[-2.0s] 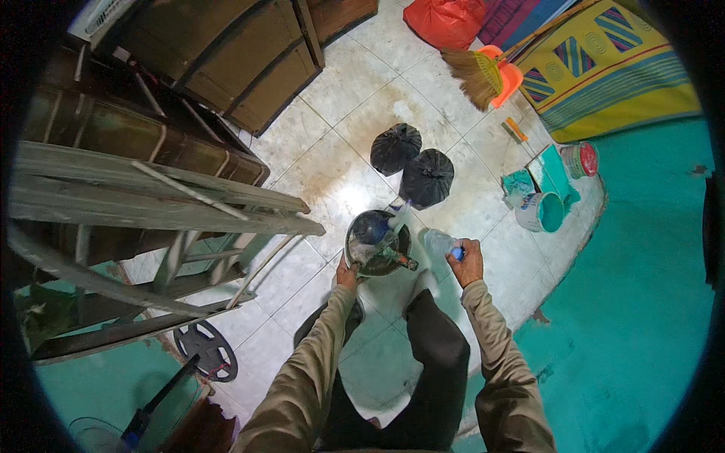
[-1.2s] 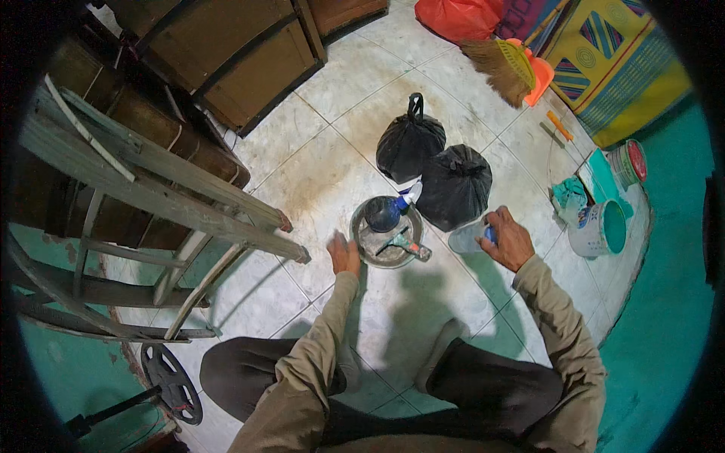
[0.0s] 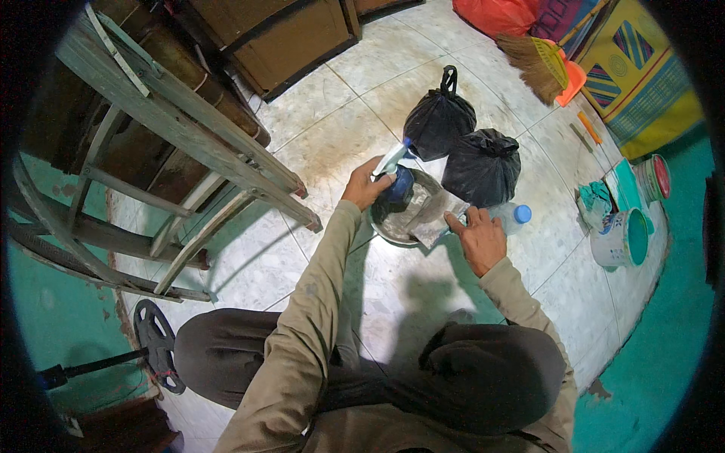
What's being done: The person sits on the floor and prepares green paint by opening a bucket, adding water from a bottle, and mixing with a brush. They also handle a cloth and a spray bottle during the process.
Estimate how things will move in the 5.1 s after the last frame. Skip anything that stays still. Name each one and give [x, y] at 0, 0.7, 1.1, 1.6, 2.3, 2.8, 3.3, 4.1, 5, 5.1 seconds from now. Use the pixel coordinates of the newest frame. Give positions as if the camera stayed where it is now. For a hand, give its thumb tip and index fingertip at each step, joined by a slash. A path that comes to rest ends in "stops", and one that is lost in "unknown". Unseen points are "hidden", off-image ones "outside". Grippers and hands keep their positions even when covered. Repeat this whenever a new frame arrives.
small grey pail: [404, 211] [404, 211] [404, 211] [404, 211] [404, 211] [412, 208] [417, 174] stops
blue spray bottle: [394, 181] [413, 164] stops
worn paint brush: [439, 219] [440, 213] [445, 223] [450, 228] [433, 208] [450, 200] stops
grey cloth: [404, 219] [416, 215] [403, 221] [404, 224] [397, 221] [386, 184] stops
left hand: [395, 179]/[394, 162] [417, 235]/[413, 227] [382, 235]/[386, 225] [388, 238]/[385, 224] [366, 217]/[373, 198] [373, 216]/[367, 207] [367, 196]/[365, 189] [414, 251]/[407, 250] [562, 274]/[561, 268] [553, 268]/[551, 260]
right hand: [467, 233]/[455, 215] [452, 230]/[443, 209] [468, 234]/[468, 224] [471, 246]/[472, 239] [448, 204]/[446, 199] [435, 230]/[439, 227] [426, 231]/[428, 223] [540, 285]/[542, 280] [529, 313]/[527, 316] [533, 312]/[527, 316]

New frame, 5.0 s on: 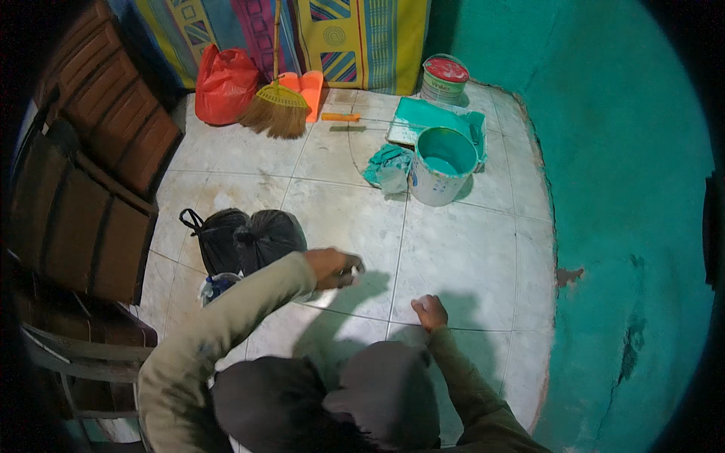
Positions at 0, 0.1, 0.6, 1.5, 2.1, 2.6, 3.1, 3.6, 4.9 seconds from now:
green paint bucket with red-striped label: [444, 83] [444, 83] [444, 83] [444, 83] [444, 94] [446, 80] [477, 49] [430, 89] [347, 250]
red bucket lid: [446, 69] [446, 69] [446, 69] [446, 69] [446, 81] [448, 69] [482, 36] [451, 53] [353, 251]
left hand: [356, 281]/[361, 272] [372, 269]/[371, 262] [339, 229]/[332, 216] [327, 239]/[322, 218] [320, 249]/[320, 226] [318, 249]/[321, 227] [330, 240]/[327, 219] [342, 226]/[332, 208] [356, 337]/[356, 333]
right hand: [415, 303]/[421, 304] [417, 299]/[421, 303] [527, 222]/[516, 236] [480, 84]/[481, 92] [461, 70]/[473, 71] [459, 54]/[460, 57] [508, 19]/[511, 13] [510, 6]/[506, 2] [381, 206]/[380, 197]

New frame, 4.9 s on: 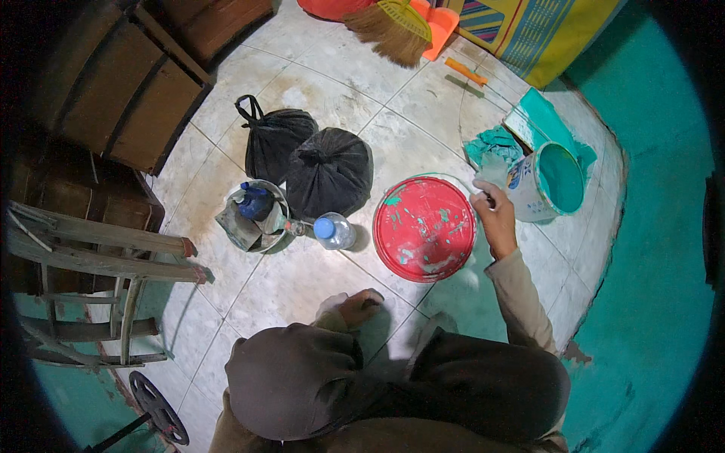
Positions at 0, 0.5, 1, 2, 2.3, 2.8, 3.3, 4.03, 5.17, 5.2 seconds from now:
clear plastic water bottle: [334, 231] [334, 231] [334, 231] [334, 231] [334, 231] [334, 231] [334, 231] [337, 235] [357, 308] [358, 307]
blue bottle cap: [324, 229] [324, 229] [324, 229] [324, 229] [324, 229] [324, 229] [324, 229] [337, 231] [412, 304] [417, 301]
green paint bucket with red-striped label: [425, 229] [425, 229] [425, 229] [410, 266] [411, 262] [421, 248] [427, 233] stops
red bucket lid: [425, 229] [423, 226] [500, 184] [528, 218] [525, 220] [502, 240] [491, 251] stops
left hand: [375, 308]/[377, 304] [372, 301]/[376, 299] [371, 275]/[370, 267] [362, 291]/[358, 282] [362, 287]/[360, 277] [373, 273]/[373, 260] [370, 277]/[358, 264] [359, 252]/[331, 222] [347, 335]/[364, 297] [347, 335]/[365, 297]
right hand: [479, 200]/[481, 188] [421, 288]/[421, 275] [530, 225]/[533, 222] [549, 262]/[545, 254] [547, 259]/[543, 253] [525, 268]/[519, 262] [508, 289]/[504, 287] [395, 266]/[394, 245] [406, 320]/[388, 312] [408, 319]/[392, 312]

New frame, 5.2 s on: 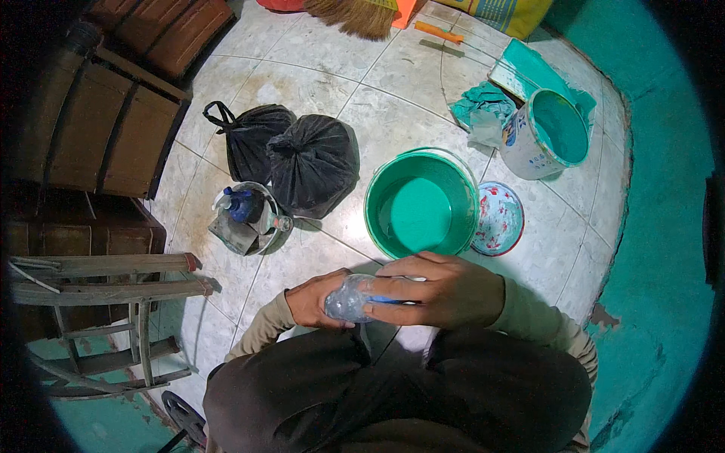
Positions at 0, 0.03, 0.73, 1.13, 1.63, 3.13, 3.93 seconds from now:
clear plastic water bottle: [351, 300] [352, 299] [351, 260] [350, 255] [356, 249] [365, 241] [365, 247]
blue bottle cap: [379, 299] [382, 297] [503, 255] [499, 259] [497, 260] [492, 265] [488, 263]
left hand: [350, 328]/[364, 286] [350, 328]/[364, 286] [344, 300]/[330, 262] [335, 298]/[322, 254] [336, 293]/[324, 249] [337, 290]/[324, 242] [349, 288]/[337, 242]
right hand: [401, 309]/[379, 303] [403, 308]/[381, 302] [492, 268]/[501, 245] [494, 271]/[497, 248] [489, 272]/[495, 253] [484, 279]/[489, 258] [480, 276]/[492, 250]

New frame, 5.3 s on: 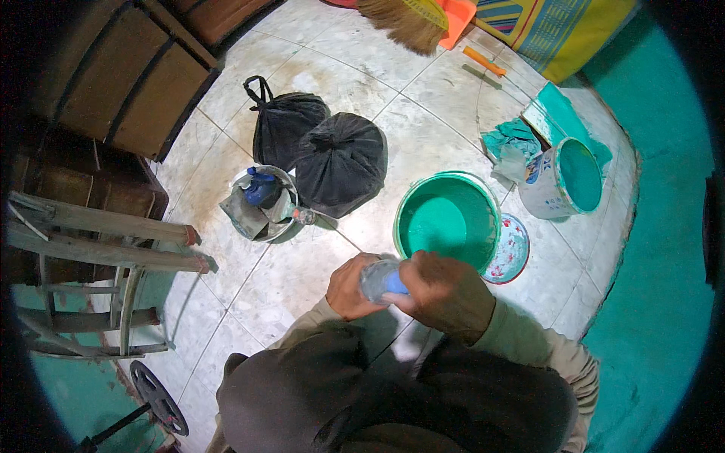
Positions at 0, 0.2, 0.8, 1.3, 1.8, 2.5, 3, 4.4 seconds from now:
clear plastic water bottle: [379, 281] [371, 274] [363, 276] [322, 249] [312, 237] stops
blue bottle cap: [395, 283] [377, 278] [368, 286] [295, 256] [285, 237] stops
green paint bucket with red-striped label: [446, 224] [446, 224] [446, 224] [446, 224] [451, 228] [413, 223] [413, 222] [428, 227]
left hand: [392, 304]/[381, 262] [391, 291]/[374, 256] [380, 293]/[364, 256] [328, 253]/[302, 233] [314, 273]/[301, 259] [370, 234]/[366, 231] [376, 234]/[372, 229] [383, 240]/[374, 233]
right hand: [394, 299]/[406, 274] [391, 290]/[405, 268] [370, 297]/[378, 273] [456, 319]/[451, 318] [487, 255]/[491, 246] [543, 237]/[540, 232] [573, 214]/[576, 219] [575, 223]/[580, 229]

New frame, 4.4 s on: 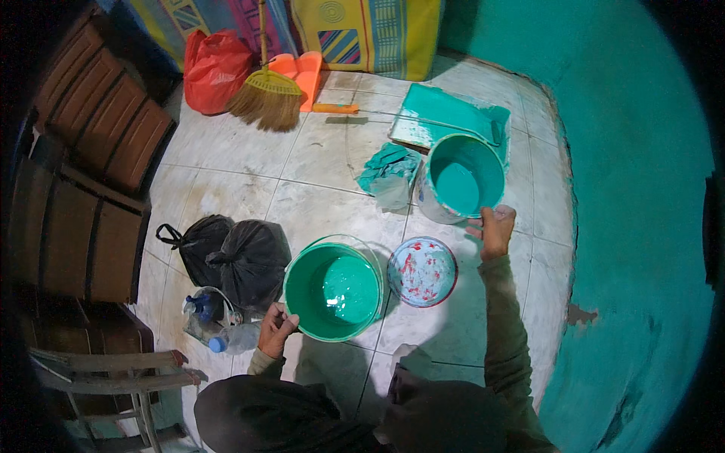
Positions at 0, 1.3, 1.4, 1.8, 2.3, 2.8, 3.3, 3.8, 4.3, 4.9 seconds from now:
green paint bucket with red-striped label: [335, 290] [325, 315] [325, 315] [332, 293] [332, 293] [333, 288] stops
white paint bucket with blue print: [460, 179] [480, 195] [479, 195] [477, 194] [480, 193] [482, 193] [458, 195] stops
crumpled paint-covered plastic rag: [389, 176] [389, 176] [389, 176] [389, 176] [389, 176] [389, 176] [389, 176] [388, 177] [383, 209] [391, 214]
left hand: [295, 319]/[288, 315] [292, 347]/[288, 339] [294, 348]/[289, 340] [301, 325]/[295, 321] [298, 325]/[294, 321] [303, 321]/[295, 319] stops
right hand: [484, 208]/[496, 207] [527, 192]/[526, 194] [527, 191]/[526, 193] [525, 192]/[523, 193] [527, 191]/[526, 193] [527, 191]/[526, 193] [420, 184]/[419, 169] [404, 210]/[400, 204] [400, 237]/[398, 228] [396, 181]/[395, 178]

